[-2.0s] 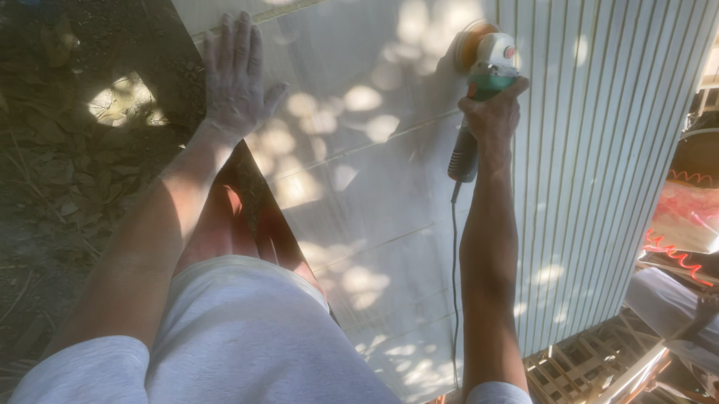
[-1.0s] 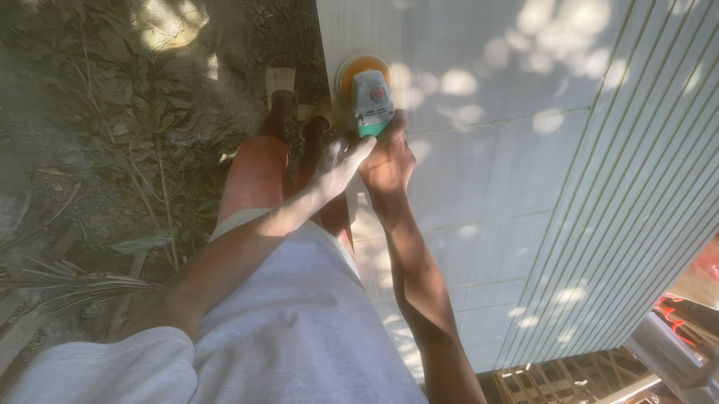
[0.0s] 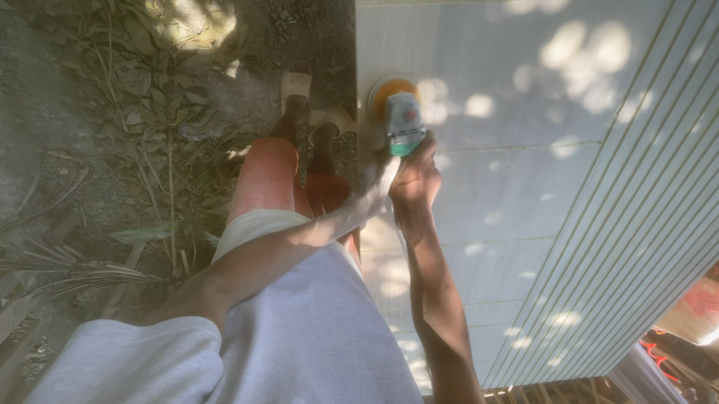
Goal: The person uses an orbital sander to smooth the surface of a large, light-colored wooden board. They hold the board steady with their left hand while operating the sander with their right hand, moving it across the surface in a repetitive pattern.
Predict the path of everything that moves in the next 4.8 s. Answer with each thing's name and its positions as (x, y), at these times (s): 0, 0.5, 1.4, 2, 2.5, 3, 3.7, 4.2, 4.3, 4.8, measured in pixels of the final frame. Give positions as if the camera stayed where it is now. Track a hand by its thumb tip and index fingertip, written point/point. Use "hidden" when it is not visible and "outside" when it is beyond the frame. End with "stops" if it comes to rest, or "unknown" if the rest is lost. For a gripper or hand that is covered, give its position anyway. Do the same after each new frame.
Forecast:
green and grey corded sander with orange disc: (404, 137) (389, 117) (376, 128) (384, 75) (384, 127) (422, 107) (610, 116) (572, 128) (538, 118) (406, 98)
left hand: (389, 167)/(391, 146) (380, 146)/(382, 135) (330, 118)/(311, 43) (331, 99)/(307, 26) (329, 110)/(308, 38) (373, 107)/(365, 27) (434, 123)/(452, 55) (429, 160)/(448, 112) (415, 157)/(425, 111) (349, 55)/outside
right hand: (394, 143)/(419, 133) (393, 125)/(407, 110) (379, 140)/(395, 112) (373, 96)/(408, 61) (380, 148)/(408, 117) (407, 123)/(449, 100) (577, 125)/(640, 118) (538, 139)/(600, 134) (506, 132)/(562, 125) (394, 119)/(432, 94)

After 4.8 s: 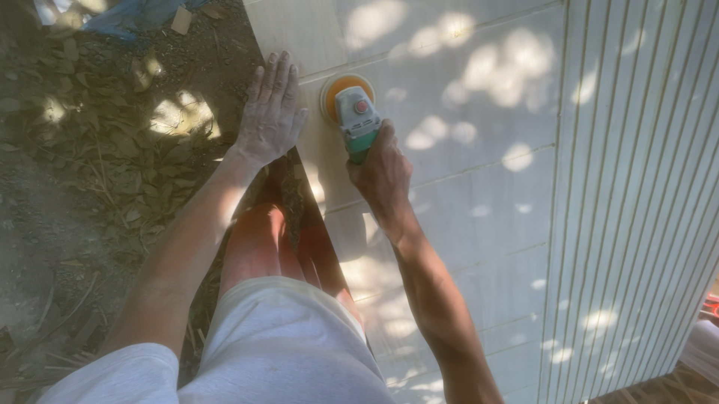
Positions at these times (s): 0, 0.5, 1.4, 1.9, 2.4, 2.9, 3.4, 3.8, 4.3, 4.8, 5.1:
green and grey corded sander with orange disc: (359, 135) (544, 97) (541, 92) (542, 146) (459, 146) (523, 119) (374, 130) (445, 121) (490, 108) (316, 147) (376, 141)
left hand: (303, 110)/(288, 66) (303, 123)/(289, 68) (386, 144)/(398, 85) (445, 147)/(468, 93) (379, 102)/(402, 57) (340, 181)/(358, 143) (316, 149)/(292, 104) (254, 86)/(224, 36) (284, 33)/outside (292, 40)/outside (296, 52)/outside
right hand: (355, 155)/(381, 125) (518, 109)/(571, 96) (512, 111)/(569, 93) (514, 158)/(569, 147) (435, 162)/(481, 149) (493, 131)/(549, 121) (369, 143)/(400, 125) (430, 134)/(463, 127) (465, 122)/(515, 108) (312, 175)/(337, 143) (376, 149)/(387, 150)

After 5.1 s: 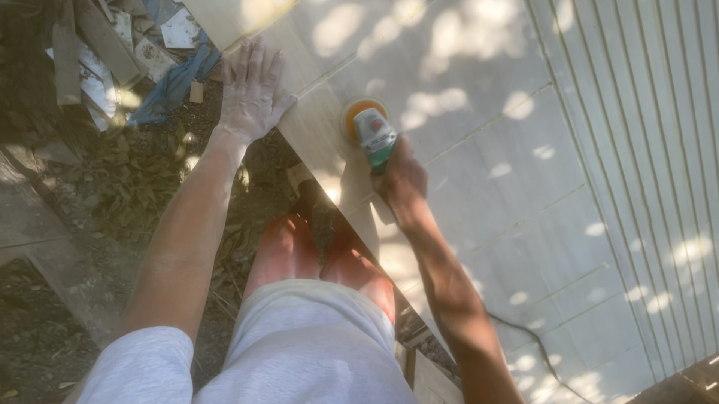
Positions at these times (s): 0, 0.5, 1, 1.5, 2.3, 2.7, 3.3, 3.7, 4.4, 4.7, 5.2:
green and grey corded sander with orange disc: (379, 148) (515, 52) (522, 100) (553, 69) (443, 175) (485, 165) (352, 233) (412, 223) (424, 195) (429, 183) (372, 253)
left hand: (294, 102)/(279, 53) (318, 105)/(294, 56) (435, 66)/(440, 18) (417, 117)/(423, 66) (328, 153)/(334, 104) (321, 174)/(318, 123) (310, 164)/(318, 132) (312, 169)/(312, 127) (337, 174)/(334, 132) (340, 170)/(347, 136) (334, 196)/(345, 154)
right hand: (381, 156)/(394, 153) (485, 73)/(547, 48) (495, 114)/(541, 100) (525, 77)/(580, 66) (432, 192)/(473, 173) (479, 131)/(498, 123) (358, 251)/(379, 221) (405, 235)/(429, 216) unknown

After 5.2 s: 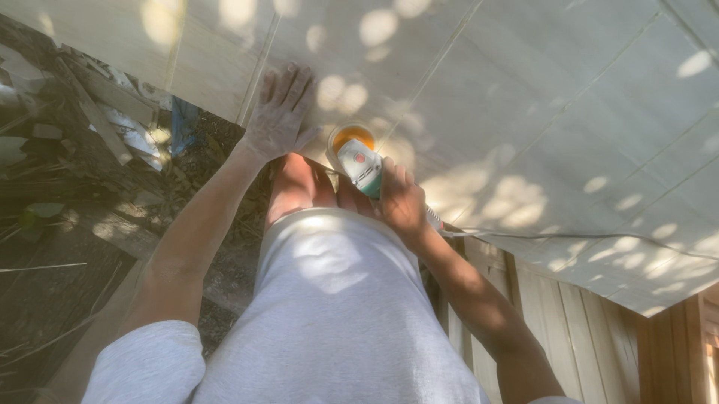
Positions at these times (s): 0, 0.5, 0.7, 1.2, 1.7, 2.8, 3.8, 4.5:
green and grey corded sander with orange disc: (368, 177) (452, 25) outside outside (431, 29) outside (334, 134) outside
left hand: (320, 133)/(310, 82) (353, 71)/(349, 8) (378, 31)/outside (372, 20)/outside (343, 96)/(320, 49) (301, 73)/(264, 35) (344, 142)/(359, 134) outside
right hand: (373, 192)/(388, 160) (448, 56)/(483, 7) outside (480, 15)/outside (429, 54)/(448, 6) outside (337, 143)/(338, 105) (380, 1)/outside

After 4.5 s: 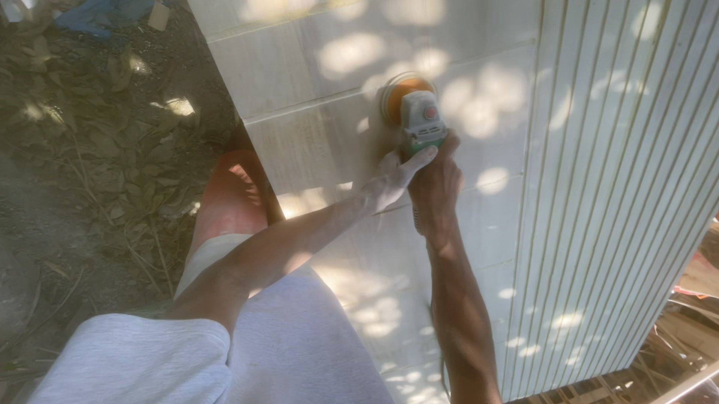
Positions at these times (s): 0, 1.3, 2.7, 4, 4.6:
green and grey corded sander with orange disc: (424, 137) (512, 129) (318, 147) (369, 74) (356, 108)
left hand: (434, 153)/(425, 144) (302, 127)/(285, 81) (326, 160)/(332, 156) (357, 100)/(364, 101) (360, 121)/(363, 111)
right hand: (403, 150)/(446, 139) (478, 146)/(530, 135) (305, 160)/(341, 142) (341, 94)/(382, 80) (348, 117)/(378, 100)

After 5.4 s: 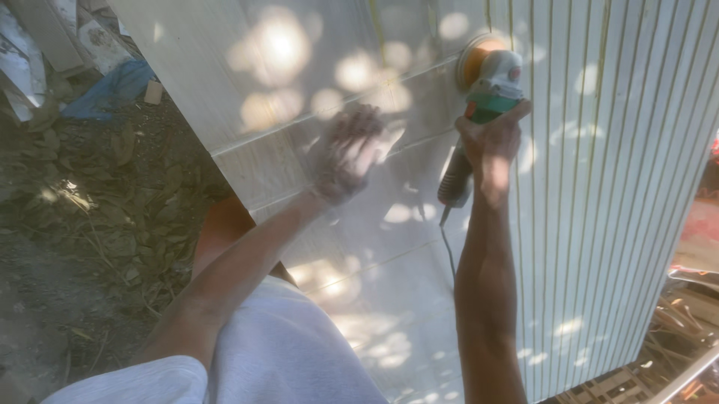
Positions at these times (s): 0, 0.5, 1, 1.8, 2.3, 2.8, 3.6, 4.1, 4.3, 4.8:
green and grey corded sander with orange disc: (489, 107) (364, 160) (460, 99) (186, 195) (181, 178) (173, 172) (261, 174) (437, 104) (458, 94) (462, 98)
left hand: (369, 145)/(380, 119) (283, 185)/(275, 132) (302, 182)/(301, 133) (143, 64)/(137, 23) (137, 57)/(124, 20) (152, 56)/(134, 5) (218, 107)/(202, 54) (293, 154)/(294, 106) (322, 146)/(325, 95) (334, 139)/(333, 84)
right hand: (464, 117)/(516, 97) (366, 178)/(393, 147) (431, 113)/(479, 97) (193, 214)/(213, 177) (189, 199)/(209, 163) (186, 194)/(205, 158) (270, 192)/(296, 160) (414, 116)/(460, 103) (430, 108)/(478, 97) (436, 107)/(483, 96)

